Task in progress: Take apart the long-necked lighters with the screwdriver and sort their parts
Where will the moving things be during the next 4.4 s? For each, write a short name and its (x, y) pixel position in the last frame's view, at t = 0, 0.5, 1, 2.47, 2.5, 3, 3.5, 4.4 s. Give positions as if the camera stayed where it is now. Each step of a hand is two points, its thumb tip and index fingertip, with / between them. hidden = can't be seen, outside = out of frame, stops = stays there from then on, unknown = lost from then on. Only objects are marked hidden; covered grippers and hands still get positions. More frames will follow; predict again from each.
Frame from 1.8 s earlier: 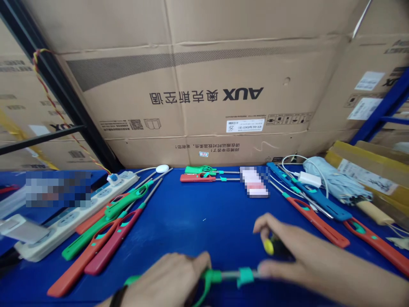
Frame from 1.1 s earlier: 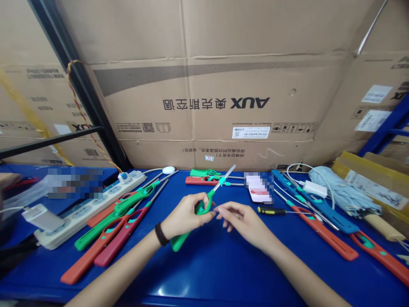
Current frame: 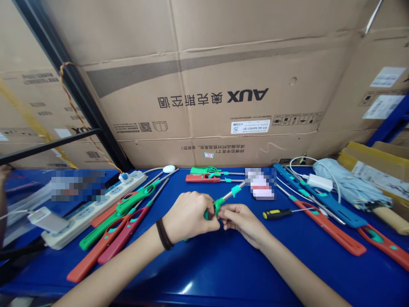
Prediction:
green long-necked lighter: (216, 207) (220, 208) (220, 210) (218, 211) (218, 210) (221, 212) (209, 197) (203, 199)
green lighter casing half: hidden hidden hidden hidden hidden hidden (207, 222) (206, 235)
left hand: (213, 219)/(211, 221) (216, 224)/(213, 224) (220, 223)/(213, 224) (214, 225)/(211, 224) (214, 223)/(211, 223) (211, 218)/(215, 216) (210, 190)/(208, 196) (193, 215)/(190, 213)
right hand: (216, 215)/(217, 218) (219, 216)/(222, 220) (218, 219)/(223, 221) (213, 214)/(216, 223) (214, 212)/(216, 222) (217, 209)/(213, 222) (221, 210)/(219, 219) (219, 202)/(225, 226)

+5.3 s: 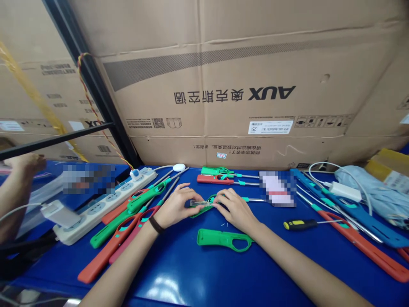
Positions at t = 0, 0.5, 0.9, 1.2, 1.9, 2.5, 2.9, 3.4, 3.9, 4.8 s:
clear lighter fuel tank: (197, 205) (194, 208) (188, 203) (192, 209) (197, 209) (199, 208) (199, 207) (197, 205) (199, 205) hidden
left hand: (204, 207)/(203, 204) (201, 211)/(197, 211) (192, 203)/(189, 202) (199, 212)/(196, 210) (205, 213)/(204, 206) (209, 214)/(208, 205) (209, 212)/(209, 204) (208, 207)/(207, 206) (208, 208)/(208, 204) (213, 239)/(210, 222)
right hand: (215, 205)/(213, 205) (211, 208)/(207, 209) (213, 207)/(207, 204) (213, 206)/(210, 206) (216, 201)/(215, 200) (214, 204)/(216, 204) (214, 203)/(217, 205) (215, 199)/(217, 200) (230, 223)/(225, 220) (235, 231)/(233, 233)

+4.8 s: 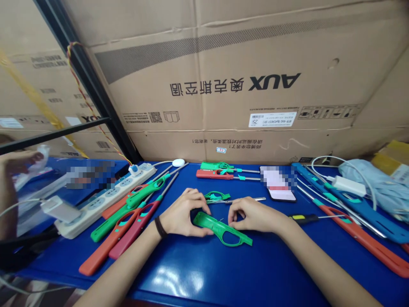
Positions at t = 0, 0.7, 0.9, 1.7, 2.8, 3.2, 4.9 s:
green long-necked lighter: (216, 197) (216, 197) (216, 197) (216, 197) (216, 197) (216, 197) (229, 187)
green lighter casing half: (220, 229) (217, 244) stops
left hand: (211, 234)/(209, 216) (220, 221)/(215, 219) (226, 224)/(221, 217) (194, 195)/(190, 197) (202, 193)/(199, 195) (195, 196)/(192, 200) (228, 191)/(226, 188)
right hand: (233, 226)/(232, 228) (235, 226)/(231, 219) (233, 224)/(231, 222) (234, 218)/(234, 221) (238, 220)/(237, 222) (237, 211)/(238, 215) (320, 179)/(318, 183)

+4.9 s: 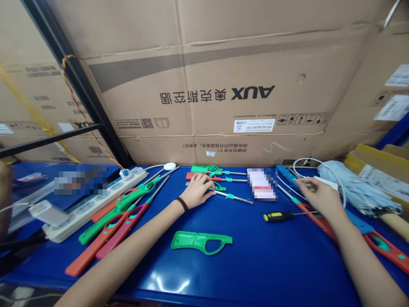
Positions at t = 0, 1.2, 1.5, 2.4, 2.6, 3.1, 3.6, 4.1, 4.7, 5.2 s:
green lighter casing half: (200, 242) (198, 237) (209, 214) (207, 178) stops
crimson long-necked lighter: (133, 218) (133, 218) (133, 218) (133, 218) (133, 218) (140, 215) (195, 287) (235, 217) (236, 221) (241, 212)
left hand: (215, 193)/(214, 190) (181, 243)/(183, 228) (198, 215)/(198, 218) (205, 186)/(208, 177) (197, 187)/(198, 176) (144, 218)/(135, 222) (190, 291)/(188, 294) (230, 234)/(229, 212) (231, 231)/(223, 219) (225, 220)/(225, 203)
right hand: (297, 180)/(297, 184) (280, 190)/(279, 191) (279, 191)/(278, 192) (279, 192)/(277, 193) (291, 184)/(289, 185) (283, 187)/(283, 189) (281, 189)/(280, 191) (281, 190)/(280, 192) (239, 211)/(239, 207) (239, 203)/(239, 210)

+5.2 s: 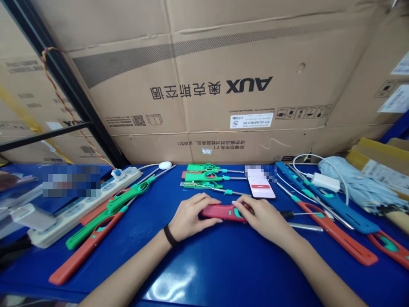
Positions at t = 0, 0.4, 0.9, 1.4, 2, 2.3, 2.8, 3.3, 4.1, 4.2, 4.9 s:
black and yellow screwdriver: (288, 215) (288, 215) (279, 211) (218, 192) (219, 201) (220, 203) (229, 212) (232, 210) (237, 215) (235, 224) (230, 201)
crimson long-necked lighter: (236, 214) (241, 230) (251, 248) (247, 247) (265, 242) (264, 236) (249, 253) (248, 253) (260, 251) stops
left hand: (221, 221)/(221, 203) (223, 235)/(209, 225) (224, 248)/(217, 225) (221, 251)/(210, 223) (230, 251)/(216, 235) (232, 254)/(219, 233) (233, 256)/(227, 235) (233, 257)/(228, 237) (228, 234)/(231, 237) (229, 233)/(231, 238) (231, 231)/(224, 229)
right hand: (235, 204)/(236, 210) (235, 221)/(244, 227) (273, 216)/(271, 210) (214, 196)/(218, 187) (224, 201)/(216, 198) (229, 192)/(216, 206) (236, 186)/(225, 224) (241, 185)/(227, 223) (249, 181)/(223, 206) (253, 186)/(227, 188) (226, 203)/(226, 191)

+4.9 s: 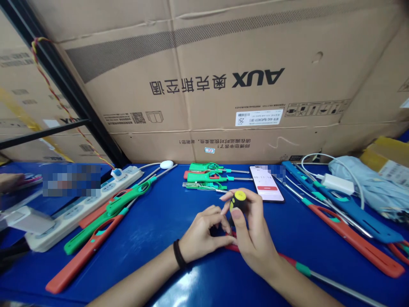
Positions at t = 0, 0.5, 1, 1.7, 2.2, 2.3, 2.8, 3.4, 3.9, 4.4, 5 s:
black and yellow screwdriver: (237, 207) (236, 211) (241, 215) (240, 211) (242, 217) (241, 214) (237, 211) (234, 208) (235, 213) (234, 214) (236, 208)
left hand: (238, 238)/(230, 235) (234, 231)/(227, 236) (233, 233)/(232, 239) (232, 230)/(232, 234) (231, 236)/(234, 235) (230, 232)/(231, 240) (233, 236)/(232, 232) (235, 239)/(234, 236) (235, 241)/(231, 227) (232, 231)/(226, 233) (238, 239)/(232, 230)
right hand: (233, 210)/(234, 196) (225, 214)/(229, 191) (224, 214)/(226, 189) (225, 212)/(228, 188) (221, 216)/(229, 187) (221, 215)/(228, 186) (222, 213)/(226, 187) (222, 212)/(222, 191) (220, 216)/(218, 193) (219, 217)/(218, 194) (223, 213)/(223, 194)

